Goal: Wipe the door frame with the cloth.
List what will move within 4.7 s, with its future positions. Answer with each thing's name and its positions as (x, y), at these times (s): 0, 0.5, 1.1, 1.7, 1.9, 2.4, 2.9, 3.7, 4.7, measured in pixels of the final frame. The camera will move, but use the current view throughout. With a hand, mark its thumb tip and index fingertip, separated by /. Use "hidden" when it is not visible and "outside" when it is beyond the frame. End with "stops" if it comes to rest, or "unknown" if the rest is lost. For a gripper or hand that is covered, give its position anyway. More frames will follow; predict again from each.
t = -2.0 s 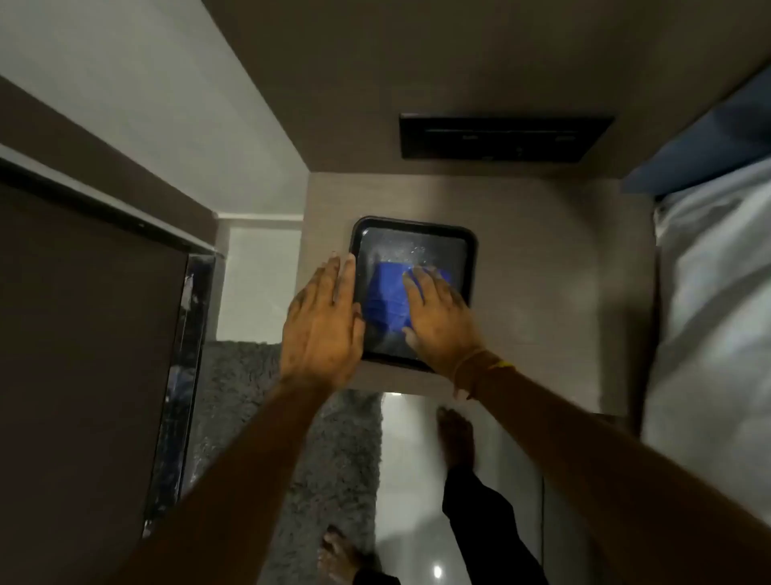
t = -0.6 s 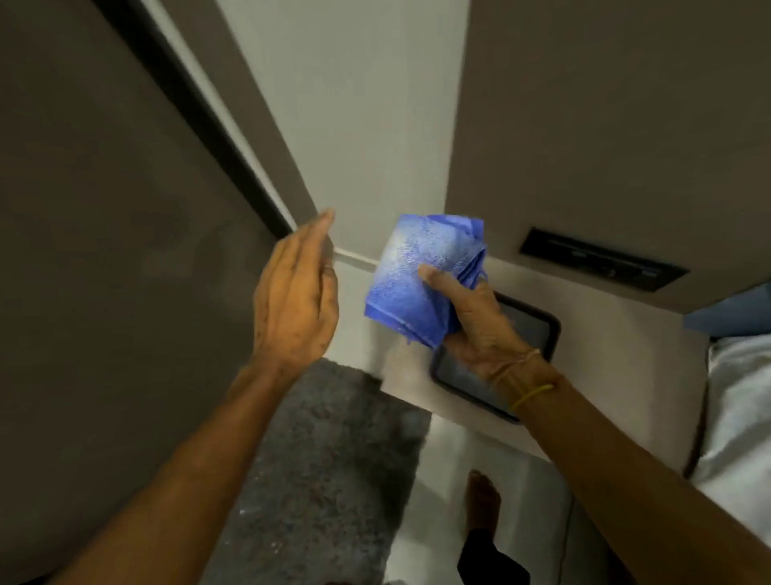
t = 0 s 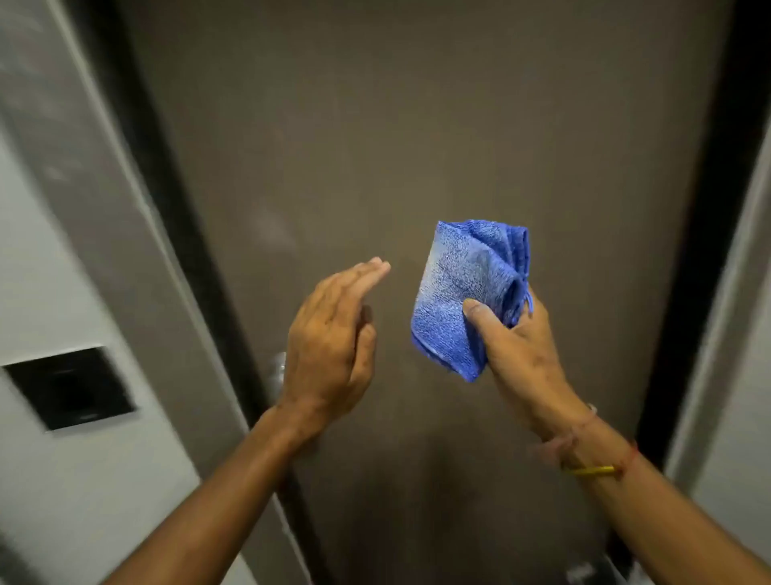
blue cloth: (472, 293) (184, 173) (44, 194) (92, 198) (30, 77) (68, 139) (18, 72) outside outside
left hand: (360, 314)/(377, 260) outside outside outside outside outside outside outside outside
right hand: (463, 301)/(469, 281) (226, 221)/(159, 122) (79, 213)/(14, 156) (43, 242)/(31, 163) outside (25, 185)/outside outside outside outside

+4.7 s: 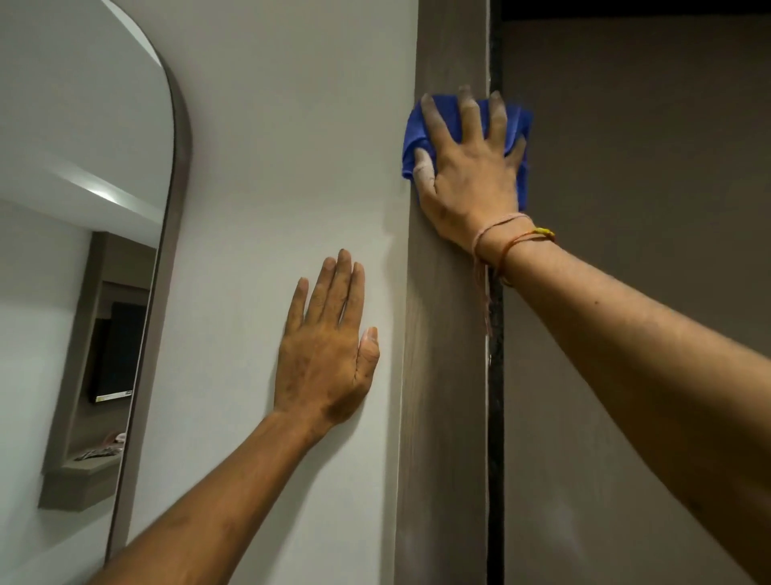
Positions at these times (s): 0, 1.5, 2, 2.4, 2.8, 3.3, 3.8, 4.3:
blue cloth: (469, 147) (463, 270) (463, 209) (460, 340) (458, 318) (458, 240) (457, 187) (455, 233)
right hand: (419, 150)/(432, 95) (407, 286)/(423, 224) (408, 215)/(424, 156) (400, 357)/(412, 292) (400, 335)/(420, 269) (401, 258)/(418, 195) (406, 200)/(416, 141) (397, 258)/(408, 195)

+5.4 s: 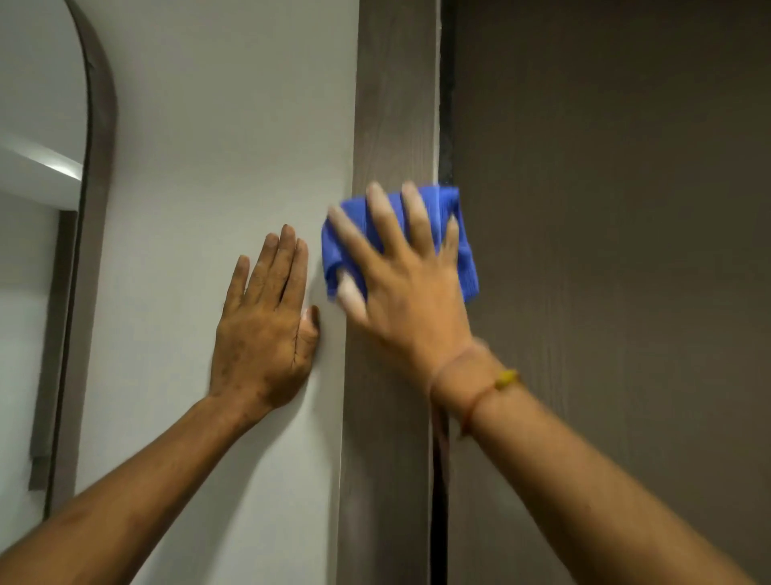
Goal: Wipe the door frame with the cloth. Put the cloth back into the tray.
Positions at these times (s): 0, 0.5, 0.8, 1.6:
blue cloth: (399, 244) (396, 350) (489, 500) hidden
left hand: (313, 304)/(301, 242) (312, 315)/(295, 255) (464, 488)/(429, 443) unknown
right hand: (338, 273)/(341, 200) (331, 393)/(343, 313) (451, 530)/(464, 424) unknown

